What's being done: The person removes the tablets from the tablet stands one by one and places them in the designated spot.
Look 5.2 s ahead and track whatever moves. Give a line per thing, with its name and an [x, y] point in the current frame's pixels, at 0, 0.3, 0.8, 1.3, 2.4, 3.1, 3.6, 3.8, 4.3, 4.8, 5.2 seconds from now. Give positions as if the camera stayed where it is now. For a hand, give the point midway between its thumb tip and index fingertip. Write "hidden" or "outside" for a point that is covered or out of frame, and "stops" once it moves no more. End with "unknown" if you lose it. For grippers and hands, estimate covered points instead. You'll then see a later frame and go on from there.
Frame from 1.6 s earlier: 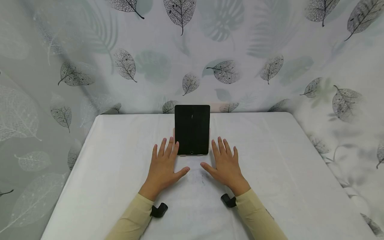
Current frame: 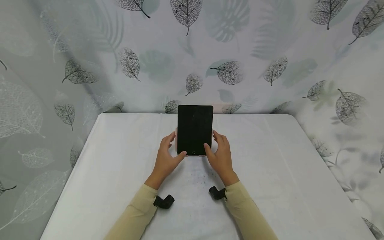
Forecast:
black tablet: [195, 130] [195, 130] [195, 130] [195, 130] [194, 130] [193, 127] [186, 124] [183, 124] [172, 125] [161, 127] [155, 130]
left hand: [182, 142] [180, 140] [183, 142] [181, 145] [181, 145] [178, 143] [172, 140] [168, 141] [158, 141] [146, 142] [140, 145]
right hand: [211, 138] [211, 136] [210, 138] [208, 141] [209, 143] [208, 140] [202, 136] [198, 136] [188, 137] [178, 138] [170, 141]

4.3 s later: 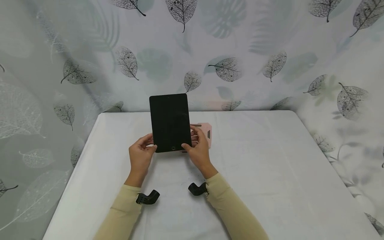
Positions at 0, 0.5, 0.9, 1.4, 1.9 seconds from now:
black tablet: [170, 123] [160, 125] [153, 129] [150, 136] [148, 139]
left hand: [156, 140] [145, 141] [139, 144] [134, 148] [131, 150]
right hand: [187, 135] [176, 136] [169, 139] [164, 144] [161, 148]

